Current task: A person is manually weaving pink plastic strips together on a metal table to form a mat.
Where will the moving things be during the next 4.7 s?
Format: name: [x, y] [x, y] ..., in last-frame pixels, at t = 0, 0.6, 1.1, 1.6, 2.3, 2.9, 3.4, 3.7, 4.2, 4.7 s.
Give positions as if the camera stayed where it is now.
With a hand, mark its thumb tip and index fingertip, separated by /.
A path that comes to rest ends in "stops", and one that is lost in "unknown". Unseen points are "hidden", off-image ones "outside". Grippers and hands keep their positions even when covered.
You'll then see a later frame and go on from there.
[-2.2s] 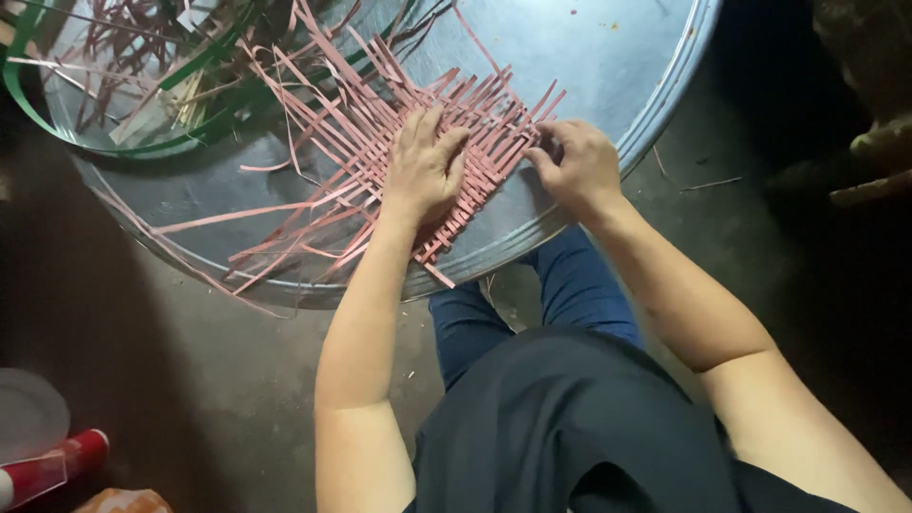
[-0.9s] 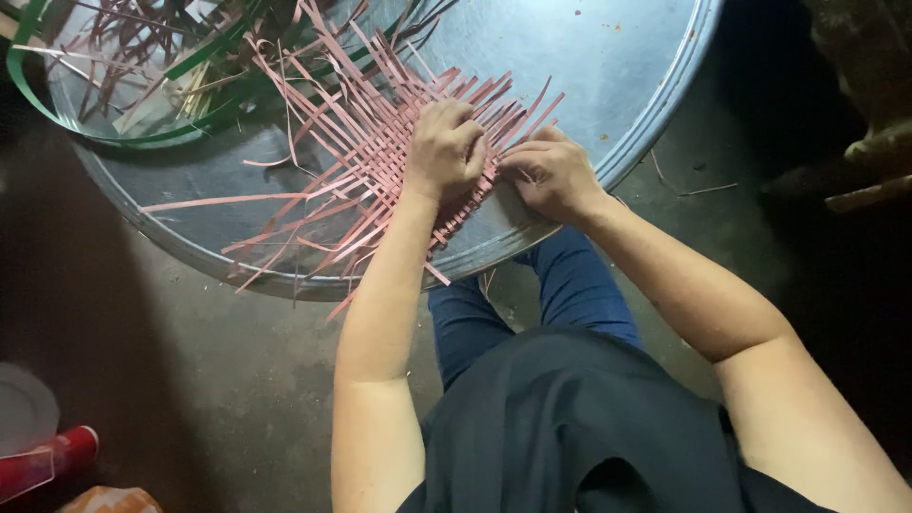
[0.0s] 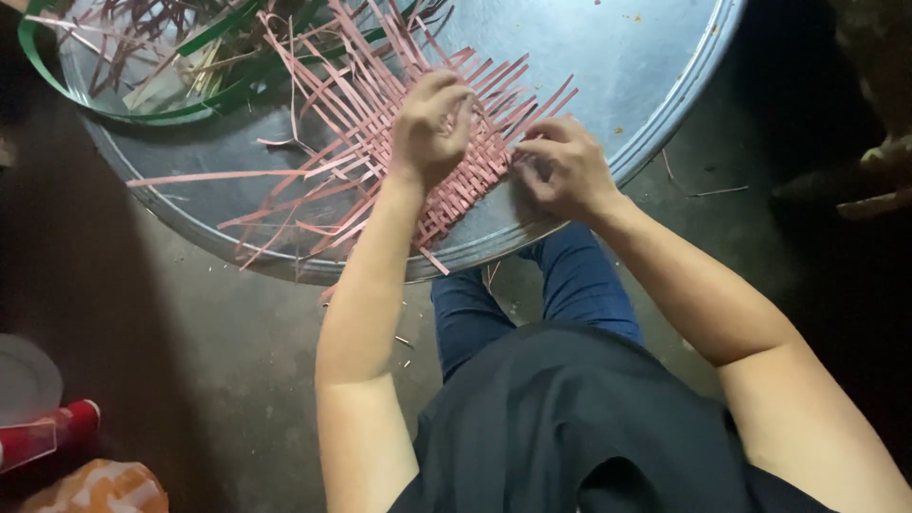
pink woven strip mat: [440, 151] [425, 163] [418, 160] [415, 158] [425, 158] [432, 158] [430, 162] [427, 168] [433, 171] [427, 174]
left hand: [466, 104]/[472, 103] [404, 268]/[400, 265] [422, 257]/[398, 231] [334, 216]/[338, 207] [348, 144]/[333, 152] [314, 153]/[317, 156] [335, 144]/[324, 156] [339, 143]/[343, 149] [336, 138]/[336, 147] [367, 191]/[355, 197]
right hand: [515, 162]/[515, 153] [448, 262]/[432, 191] [445, 269]/[429, 193] [443, 268]/[428, 194] [440, 292]/[402, 236] [442, 288]/[406, 256] [441, 293]/[407, 263] [446, 290]/[415, 266] [432, 295]/[397, 277] [427, 294]/[408, 270]

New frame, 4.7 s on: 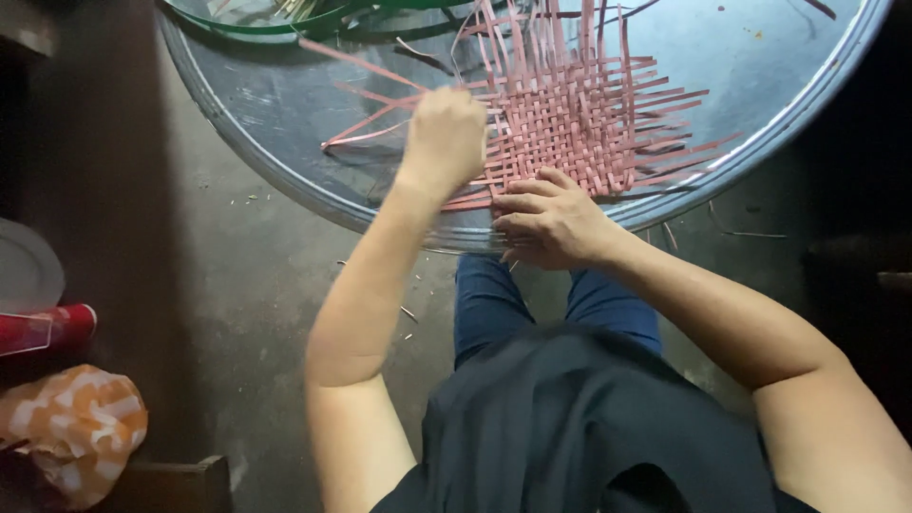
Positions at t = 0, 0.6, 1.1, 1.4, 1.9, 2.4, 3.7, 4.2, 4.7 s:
pink woven strip mat: [559, 141] [556, 136] [582, 153] [588, 156] [585, 154] [585, 151] [515, 170] [507, 166] [507, 168]
left hand: [487, 129]/[471, 129] [503, 166]/[473, 144] [511, 148]/[504, 124] [534, 188]/[505, 173] [536, 194]/[493, 170] [528, 191]/[504, 174] [472, 145]/[461, 127] [460, 150]/[433, 128] [458, 146]/[427, 123]
right hand: [503, 257]/[496, 226] [508, 262]/[496, 227] [517, 135]/[499, 106] [506, 140]/[506, 121] [518, 134]/[516, 119] [512, 138]/[512, 118] [502, 137]/[508, 109] [497, 132]/[499, 109] [464, 141]/[460, 121]

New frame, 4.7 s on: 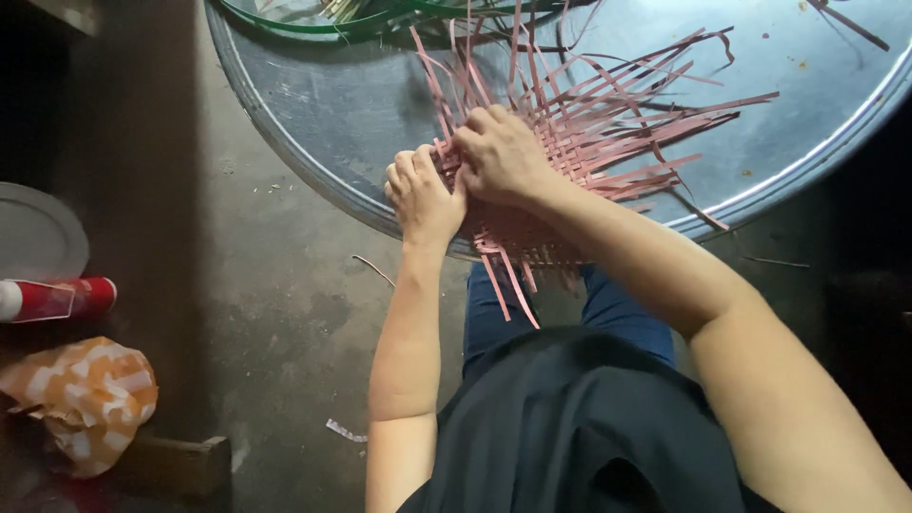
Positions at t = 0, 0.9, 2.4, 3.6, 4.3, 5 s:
left hand: [465, 171]/[432, 155] [459, 171]/[435, 172] [453, 170]/[450, 158] [431, 155]/[421, 162] [428, 158]/[419, 171] [448, 140]/[451, 136]
right hand: [470, 166]/[464, 147] [464, 164]/[457, 154] [500, 136]/[511, 123] [473, 169]/[454, 152] [474, 167]/[466, 144] [472, 165]/[470, 133]

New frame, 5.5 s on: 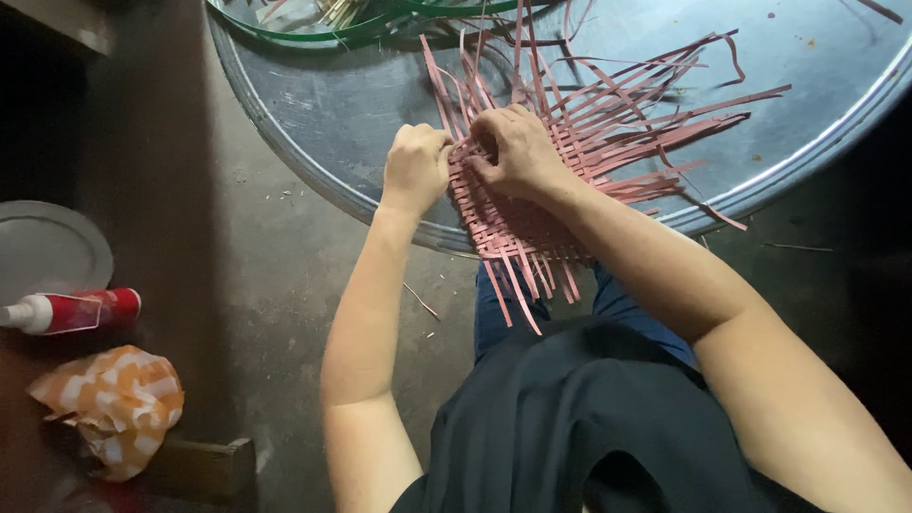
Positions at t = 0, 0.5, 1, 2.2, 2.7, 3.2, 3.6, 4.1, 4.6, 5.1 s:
left hand: [450, 145]/[449, 148] [452, 146]/[448, 146] [455, 142]/[450, 145] [444, 152]/[444, 152] [437, 158]/[437, 163] [437, 159]/[438, 160] [445, 150]/[446, 153] [443, 154]/[447, 154] [443, 155]/[446, 154] [464, 180]/[442, 152]
right hand: [472, 163]/[474, 135] [470, 161]/[476, 122] [472, 163]/[488, 135] [468, 160]/[489, 146] [467, 163]/[486, 143] [470, 161]/[485, 143] [469, 164]/[485, 143] [462, 166]/[461, 147] [462, 151]/[454, 149] [458, 147]/[469, 144]

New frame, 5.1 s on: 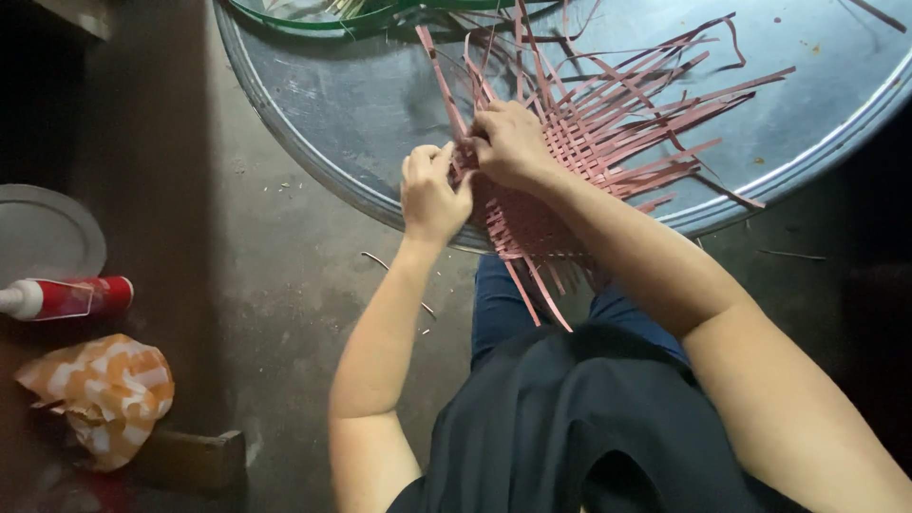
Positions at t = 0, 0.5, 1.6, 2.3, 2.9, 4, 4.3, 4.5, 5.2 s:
left hand: [471, 176]/[451, 147] [470, 174]/[447, 151] [465, 171]/[453, 151] [468, 174]/[468, 154] [470, 176]/[476, 155] [472, 173]/[478, 150] [474, 173]/[477, 157] [471, 169]/[477, 153] [473, 148]/[479, 147]
right hand: [467, 142]/[477, 140] [475, 143]/[483, 145] [479, 148]/[481, 145] [498, 142]/[485, 148] [497, 128]/[492, 123] [485, 165]/[495, 147] [498, 166]/[494, 147] [500, 122]/[486, 119] [489, 126]/[491, 128]

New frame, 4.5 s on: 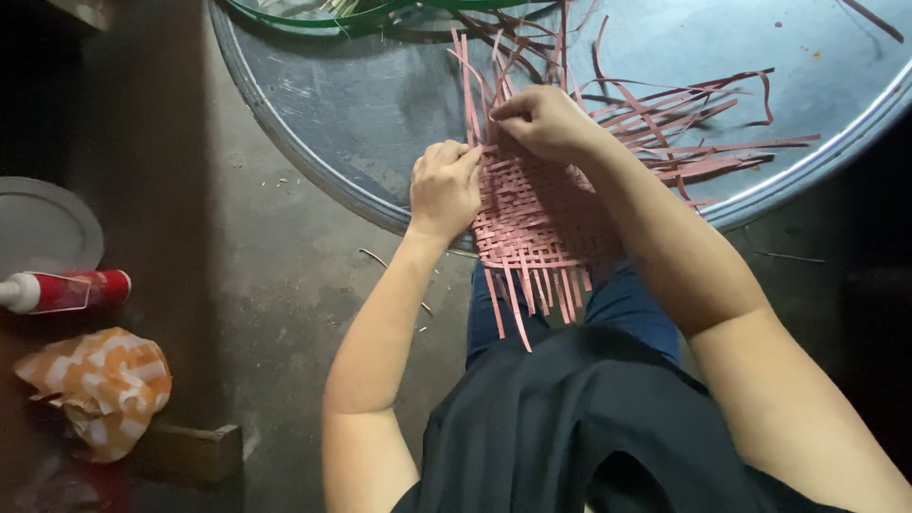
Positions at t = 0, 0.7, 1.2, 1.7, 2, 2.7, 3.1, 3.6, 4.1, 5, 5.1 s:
left hand: [474, 168]/[480, 152] [477, 147]/[483, 146] [477, 153]/[482, 148] [479, 147]/[485, 145] [479, 148]/[476, 150] [471, 151]/[473, 146] [467, 155]/[476, 138] [470, 149]/[472, 141] [466, 147]/[465, 148] [487, 184]/[461, 148] [482, 183]/[474, 137]
right hand: [505, 121]/[491, 117] [493, 125]/[496, 126] [495, 134]/[493, 130] [493, 107]/[484, 87] [485, 119]/[496, 131] [491, 132]/[495, 136] [488, 128]/[493, 124] [491, 129]/[483, 130] stops

